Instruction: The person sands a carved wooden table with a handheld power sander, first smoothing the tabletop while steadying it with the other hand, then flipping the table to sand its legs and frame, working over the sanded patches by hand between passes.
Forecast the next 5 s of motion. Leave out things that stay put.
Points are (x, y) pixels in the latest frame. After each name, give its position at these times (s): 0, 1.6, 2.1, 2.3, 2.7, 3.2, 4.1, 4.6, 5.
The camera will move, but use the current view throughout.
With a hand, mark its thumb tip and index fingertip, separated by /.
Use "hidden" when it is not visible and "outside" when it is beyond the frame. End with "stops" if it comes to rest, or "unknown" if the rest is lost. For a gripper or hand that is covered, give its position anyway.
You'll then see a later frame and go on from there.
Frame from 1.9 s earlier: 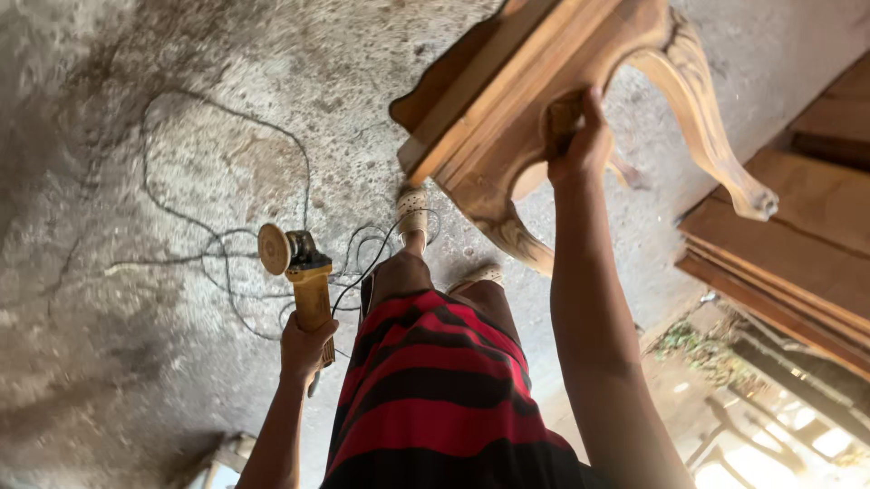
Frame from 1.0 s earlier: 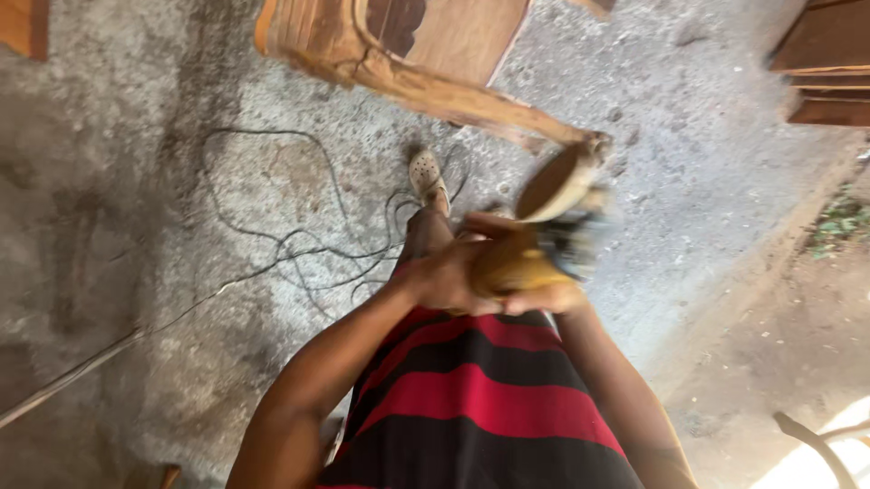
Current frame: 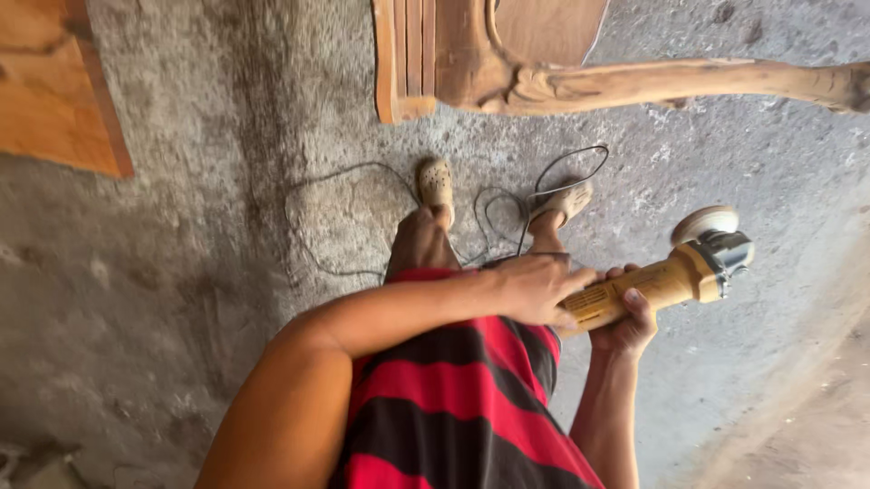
carved wooden table: (510, 54) (546, 128) (552, 133) (547, 132) (547, 133) (547, 137) (543, 134) (550, 135) (544, 130)
yellow handheld power sander: (659, 285) (520, 196) (529, 211) (540, 212) (523, 197) (519, 214) (517, 211) (524, 215) (518, 205)
left hand: (574, 332)/(593, 285) (511, 121)/(541, 63) (506, 117)/(533, 70) (509, 113)/(535, 70) (510, 124)/(534, 73) (508, 119)/(531, 76) (511, 122)/(535, 72) (513, 117)/(534, 71) (509, 115)/(536, 68)
right hand: (629, 294)/(629, 264) (502, 193)/(503, 180) (520, 180)/(522, 167) (542, 175)/(545, 173) (506, 193)/(508, 182) (512, 183)/(515, 170) (502, 196)/(509, 172) (518, 183)/(521, 169) (510, 192)/(511, 171)

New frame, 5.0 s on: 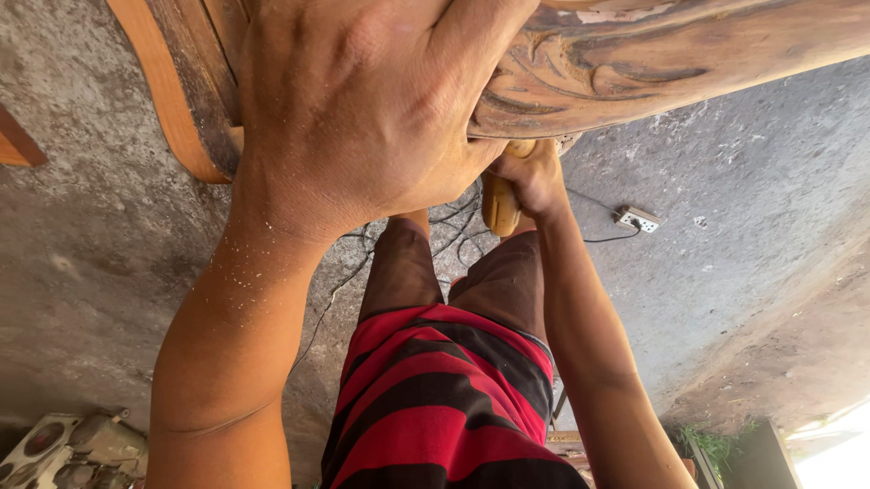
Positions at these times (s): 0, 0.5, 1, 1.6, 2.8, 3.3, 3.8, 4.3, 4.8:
yellow handheld power sander: (506, 177) (535, 177) (599, 140) (508, 182) (645, 123) (733, 109) (657, 119) (722, 111) (785, 101)
left hand: (472, 92)/outside (474, 94)/outside (473, 72)/outside (456, 74)/outside (451, 101)/(450, 20) (452, 108)/(445, 15) (444, 106)/(444, 21) (452, 110)/(451, 21) (453, 129)/(467, 8)
right hand: (492, 161)/(492, 126) (531, 136)/(536, 119) (573, 144)/(572, 124) (494, 156)/(497, 133) (616, 130)/(626, 111) (694, 114)/(720, 101) (628, 133)/(634, 108) (684, 123)/(702, 104) (750, 119)/(748, 99)

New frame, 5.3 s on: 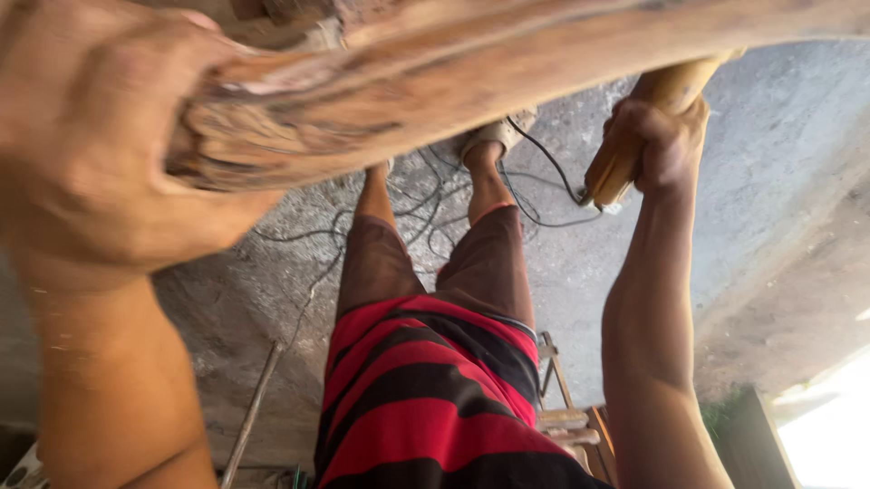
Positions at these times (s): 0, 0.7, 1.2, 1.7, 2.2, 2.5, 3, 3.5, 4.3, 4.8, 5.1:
carved wooden table: (326, 88) (379, 81) (388, 80) (390, 80) (384, 80) (380, 80) (378, 81) (372, 81) (378, 80) (386, 76) (379, 75)
yellow handheld power sander: (666, 92) (448, 190) (469, 175) (517, 160) (444, 187) (451, 192) (502, 164) (448, 186) (446, 191) (519, 157) (540, 144)
left hand: (266, 153)/(204, 76) (268, 148)/(219, 53) (271, 144)/(204, 58) (274, 144)/(213, 68) (279, 147)/(231, 71) (283, 141)/(211, 49) (289, 137)/(210, 50) (281, 139)/(227, 60) (281, 149)/(239, 59) (279, 139)/(222, 62) (260, 135)/(207, 60)
right hand: (629, 113)/(632, 93) (426, 149)/(431, 127) (443, 131)/(453, 120) (513, 90)/(522, 82) (424, 133)/(428, 118) (426, 133)/(434, 117) (484, 95)/(503, 83) (433, 123)/(436, 109) (425, 124)/(431, 112) (513, 88)/(519, 74) (529, 113)/(533, 91)

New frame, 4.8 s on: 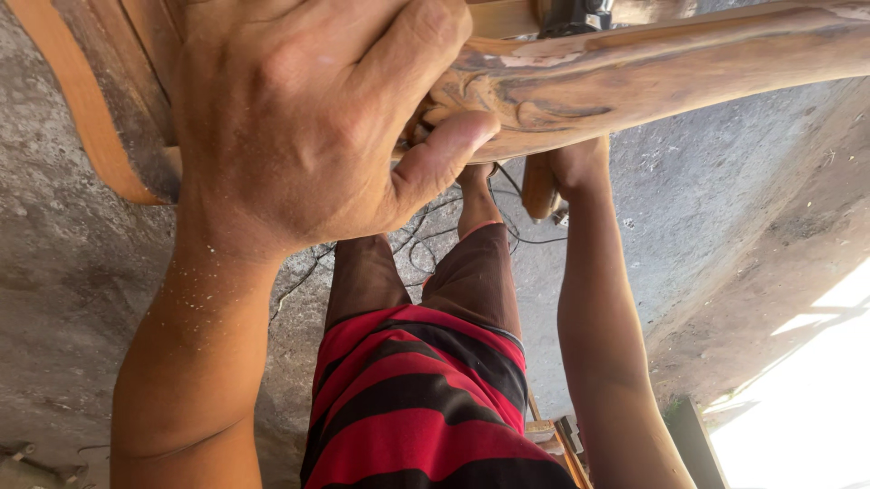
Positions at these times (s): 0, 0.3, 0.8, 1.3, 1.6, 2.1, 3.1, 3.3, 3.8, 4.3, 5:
carved wooden table: (496, 82) (475, 81) (323, 83) (296, 105) (293, 108) (289, 110) (273, 124) (269, 115) (252, 115) (269, 125) (289, 133)
yellow handheld power sander: (541, 174) (565, 163) (565, 129) (609, 153) (631, 149) (578, 164) (659, 151) (683, 148) (656, 151) (565, 177) (635, 173)
left hand: (445, 125)/(421, 45) (428, 119)/(403, 42) (496, 45)/outside (432, 43)/outside (432, 47)/outside (433, 45)/outside (428, 65)/(439, 9) (423, 46)/(436, 3) (417, 44)/(428, 8) (424, 52)/(444, 5) (436, 76)/(450, 3)
right hand: (544, 110)/(545, 99) (559, 134)/(560, 114) (542, 145)/(554, 121) (601, 137)/(602, 113) (620, 119)/(631, 106) (583, 124)/(577, 117) (665, 114)/(653, 109) (695, 105)/(667, 99) (644, 138)/(646, 118) (556, 151)/(562, 131) (637, 125)/(640, 121)

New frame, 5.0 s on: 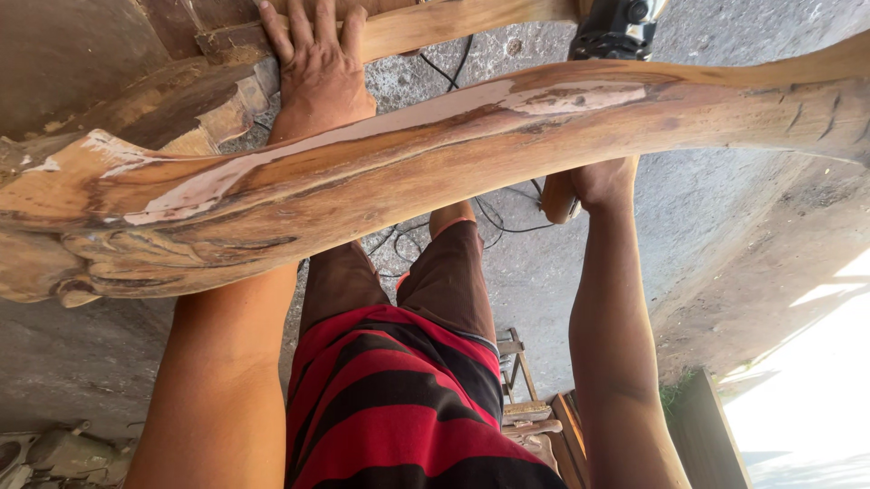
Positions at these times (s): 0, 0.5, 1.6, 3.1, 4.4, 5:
carved wooden table: (204, 163) (192, 152) (213, 150) (255, 107) (215, 158) (214, 156)
yellow handheld power sander: (571, 177) (498, 191) (575, 153) (422, 196) (435, 200) (416, 206)
left hand: (354, 88)/(352, 10) (350, 73)/(348, 10) (355, 72)/(349, 11) (337, 241)/(352, 204) (93, 231)/(32, 144) (12, 216)/outside
right hand: (566, 127)/(575, 119) (479, 173)/(486, 143) (550, 153)/(548, 131) (413, 202)/(410, 159) (437, 143)/(433, 137) (404, 166)/(405, 146)

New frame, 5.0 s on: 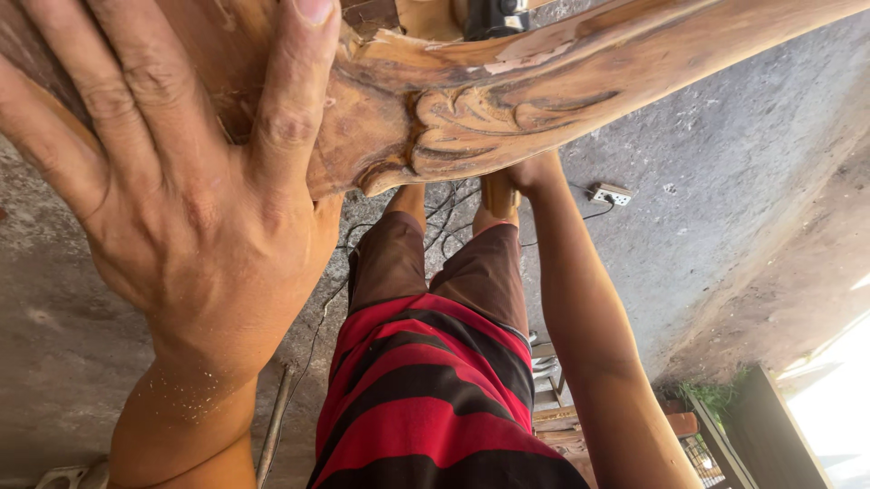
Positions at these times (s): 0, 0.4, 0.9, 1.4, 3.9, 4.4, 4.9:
carved wooden table: (387, 102) (390, 105) (390, 100) (362, 97) outside stops
yellow handheld power sander: (500, 183) (565, 162) (471, 183) (524, 171) outside outside outside
left hand: (270, 134)/outside (258, 134)/(308, 21) (219, 121)/outside (265, 132)/outside unknown
right hand: (489, 144)/(488, 125) (564, 96)/(570, 81) (459, 173)/(454, 158) (516, 117)/(521, 107) outside outside outside

